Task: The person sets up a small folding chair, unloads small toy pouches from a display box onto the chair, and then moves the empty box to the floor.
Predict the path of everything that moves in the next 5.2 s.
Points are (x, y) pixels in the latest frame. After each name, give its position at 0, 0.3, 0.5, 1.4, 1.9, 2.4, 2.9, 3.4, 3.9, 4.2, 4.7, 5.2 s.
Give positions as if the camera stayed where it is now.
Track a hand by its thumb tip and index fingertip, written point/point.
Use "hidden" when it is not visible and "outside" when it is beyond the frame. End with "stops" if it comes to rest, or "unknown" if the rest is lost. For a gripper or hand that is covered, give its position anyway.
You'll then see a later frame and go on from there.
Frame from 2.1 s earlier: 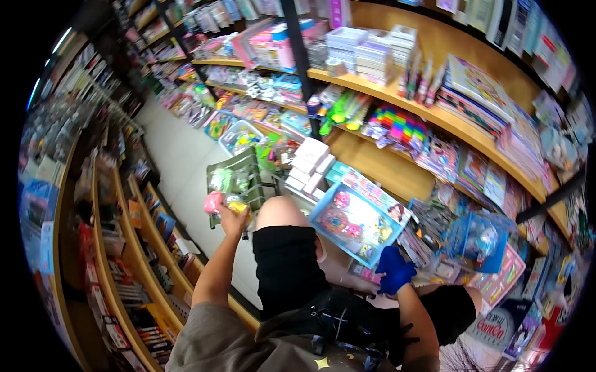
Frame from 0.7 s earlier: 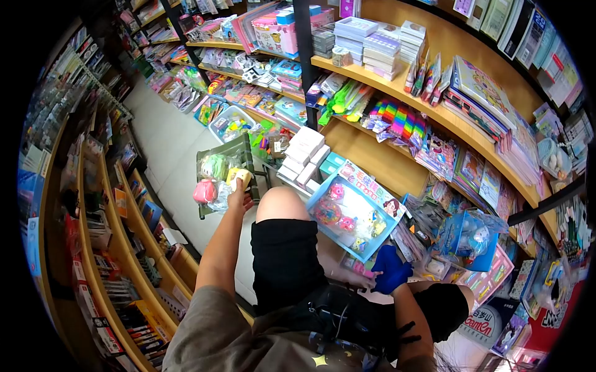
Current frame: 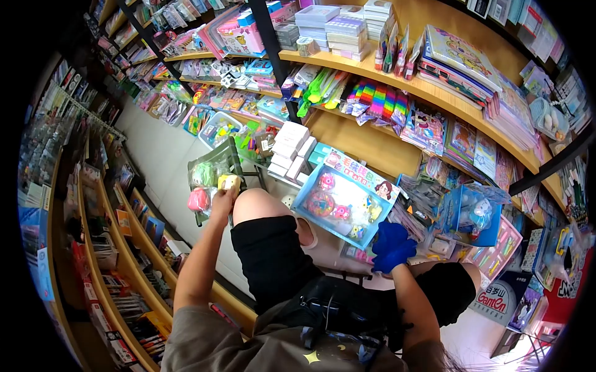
small pink toy pouch: (341, 213) (341, 213) hidden hidden (387, 229) (386, 216) (361, 206) (386, 227) (370, 242) (326, 223) (191, 153) (219, 154)
dark blue cloth: (393, 246) (388, 242) (387, 242) (393, 237) (408, 236) (399, 242) (414, 234) (393, 236) (387, 243) (369, 252) (378, 252) (381, 246)
left hand: (234, 184)/(235, 191) (315, 189)/(311, 177) (343, 214)/(344, 205) (390, 220)/(391, 220) (379, 222)/(381, 214) (389, 205)/(386, 198) (357, 191)/(375, 190) (391, 227)/(396, 221) (367, 233)/(374, 229) (314, 212)/(325, 206) (188, 150)/(187, 150) (215, 151)/(216, 150)
right hand: (379, 240)/(384, 234) (372, 241)/(376, 226) (372, 236)/(377, 229) (376, 221)/(376, 223) (390, 221)/(397, 215) (394, 210)/(387, 210) (407, 211)/(400, 211) (388, 215)/(385, 212) (378, 225)/(380, 216) (359, 241)/(365, 233) (360, 256)/(370, 241) (363, 247)/(373, 241)

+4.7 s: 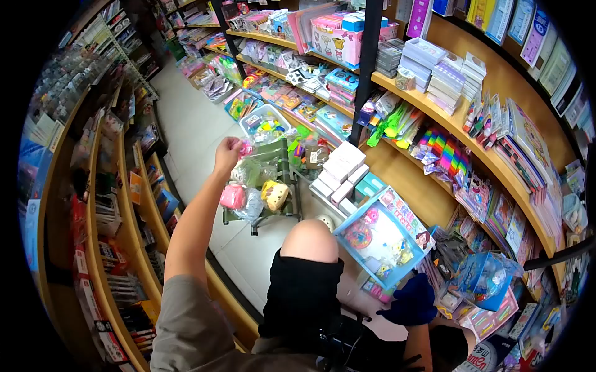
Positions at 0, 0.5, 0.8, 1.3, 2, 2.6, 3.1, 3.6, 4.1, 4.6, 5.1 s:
small pink toy pouch: (245, 147) (267, 153) stops
small pink toy pouch: (372, 216) (372, 216) (372, 216) (372, 216) (385, 234) (399, 255) (418, 296) (415, 290) (414, 281) (425, 284) (427, 286)
dark blue cloth: (412, 301) (417, 297) (416, 291) (418, 285) (423, 290) (426, 290) (416, 291) (430, 297) (419, 306) (429, 308) (430, 309)
left hand: (242, 142)/(240, 141) (263, 149)/(264, 147) (255, 148)/(256, 144) (361, 221)/(367, 219) (375, 227)/(377, 223) (401, 255)/(398, 251) (424, 286)/(429, 282) (420, 278)/(427, 272) (419, 273)/(423, 264) (431, 284)/(433, 278) (436, 283)/(435, 283)
right hand: (394, 301)/(407, 290) (400, 294)/(411, 290) (398, 293)/(406, 286) (401, 288)/(407, 277) (408, 280)/(421, 274) (422, 274)/(430, 271) (420, 275)/(421, 275) (424, 279)/(427, 275) (410, 288)/(417, 284) (426, 288)/(428, 282) (426, 287)/(426, 283)

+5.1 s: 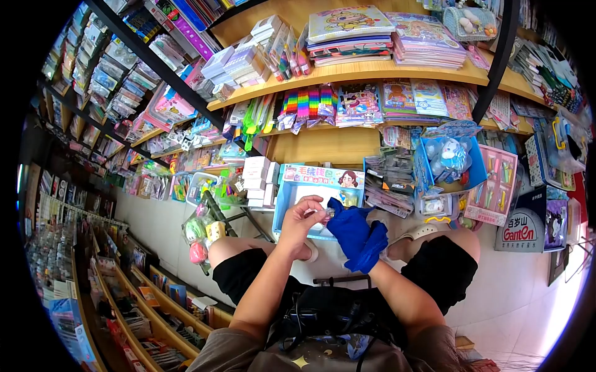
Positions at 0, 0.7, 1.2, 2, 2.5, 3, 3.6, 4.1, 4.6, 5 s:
small pink toy pouch: (327, 219) (339, 211) (350, 204) (346, 210) (337, 221) (341, 220) hidden hidden (342, 248) (361, 256)
dark blue cloth: (359, 235) (366, 232) (373, 226) (370, 229) (374, 226) (369, 229) (367, 229) (382, 236) (397, 246) (385, 249)
left hand: (323, 212)/(323, 212) (290, 195)/(293, 200) (295, 192)/(293, 197) (298, 190)/(303, 194) (329, 206)/(333, 204) (336, 211)/(339, 206) (335, 219)/(335, 207) (359, 233)/(356, 223) (343, 232)/(340, 224) (360, 241)/(356, 230)
right hand: (330, 220)/(332, 216) (352, 221)/(348, 219) (361, 208)/(357, 204) (356, 212)/(353, 208) (359, 201)/(355, 203) (346, 211)/(343, 207) (345, 221)/(347, 206) (364, 219)/(361, 213) (379, 218)/(370, 224) (374, 231)/(374, 218)

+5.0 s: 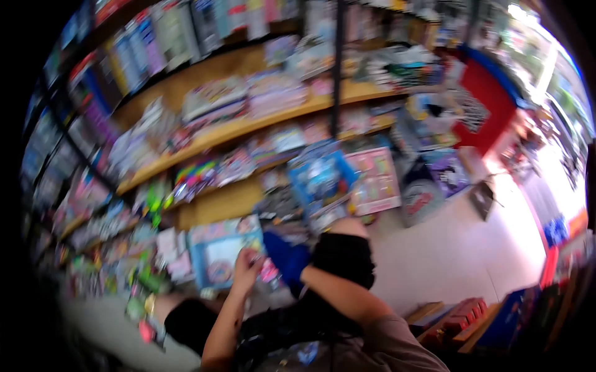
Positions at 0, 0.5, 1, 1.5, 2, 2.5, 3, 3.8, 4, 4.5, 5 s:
small pink toy pouch: (268, 271) (249, 261) (259, 249) (229, 259) (113, 278) (133, 291) stops
small yellow toy pouch: hidden hidden hidden hidden (243, 246) (243, 246) (243, 246) (243, 246) (239, 245) (235, 257) (246, 256)
dark blue cloth: (288, 260) (285, 252) (278, 252) (278, 255) (267, 256) (256, 251) (265, 245) (288, 238) (290, 243) (268, 247) (264, 244)
left hand: (262, 260)/(256, 253) (240, 254)/(234, 245) (270, 250)/(250, 235) (225, 259)/(220, 246) (121, 278)/(115, 279) (126, 284)/(126, 289) (190, 256)/(191, 251) (239, 244)/(236, 246) (231, 251)/(227, 249) (229, 251)/(225, 249) (235, 247)/(241, 240)
right hand: (271, 250)/(268, 241) (268, 228)/(262, 241) (259, 247)/(250, 235) (256, 252)/(257, 242) (255, 257)/(254, 244) (250, 257)/(247, 243) (257, 253)/(252, 237) (275, 247)/(270, 224) (272, 255)/(272, 230) (252, 251)/(248, 233) (247, 240)/(247, 234)

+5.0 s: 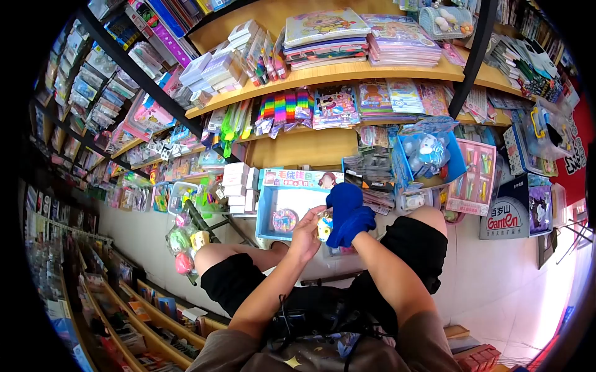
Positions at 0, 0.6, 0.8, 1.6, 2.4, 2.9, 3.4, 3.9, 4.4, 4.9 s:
small yellow toy pouch: (325, 228) (328, 229) (321, 220) (320, 220) (324, 216) (336, 216) (326, 217) (281, 212) (159, 222) (170, 232)
dark blue cloth: (348, 215) (355, 216) (359, 214) (352, 217) (347, 231) (357, 218) (356, 216) (343, 224) (339, 223) (332, 222)
left hand: (316, 213)/(326, 206) (325, 214)/(332, 203) (313, 207)/(321, 196) (312, 201)/(317, 191) (314, 206)/(303, 193) (343, 216)/(333, 194) (315, 213)/(320, 203) (279, 210)/(277, 197) (162, 222)/(160, 218) (169, 227)/(170, 224)
right hand: (331, 205)/(333, 197) (340, 195)/(340, 187) (342, 194)/(343, 189) (331, 203)/(327, 198) (331, 193)/(316, 200) (337, 207)/(343, 188) (340, 193)/(339, 181) (320, 223)/(320, 206) (326, 232)/(320, 215) (323, 236)/(320, 226)

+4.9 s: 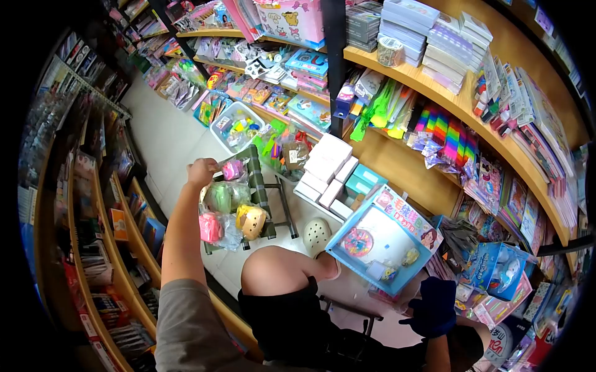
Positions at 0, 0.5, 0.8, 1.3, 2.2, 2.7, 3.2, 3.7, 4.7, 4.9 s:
small yellow toy pouch: (388, 272) (388, 272) (388, 272) (388, 272) (425, 283) (415, 301) (411, 292) (413, 296) (416, 303) (420, 306)
dark blue cloth: (433, 308) (430, 308) (433, 307) (441, 309) (443, 308) (437, 301) (439, 318) (443, 324) (444, 312) (450, 305)
left hand: (211, 169)/(215, 166) (208, 171)/(209, 173) (203, 154)/(203, 153) (399, 263)/(403, 252) (435, 290)/(440, 278) (432, 315)/(437, 295) (423, 309)/(430, 298) (448, 287)/(446, 275) (435, 298)/(443, 296) (439, 302)/(447, 292)
right hand: (414, 312)/(420, 303) (413, 308)/(421, 303) (414, 305)/(419, 295) (420, 315)/(423, 301) (439, 292)/(445, 280) (429, 290)/(446, 273) (443, 299)/(442, 292) (449, 302)/(447, 298) (439, 296)/(446, 282) (448, 287)/(455, 277)

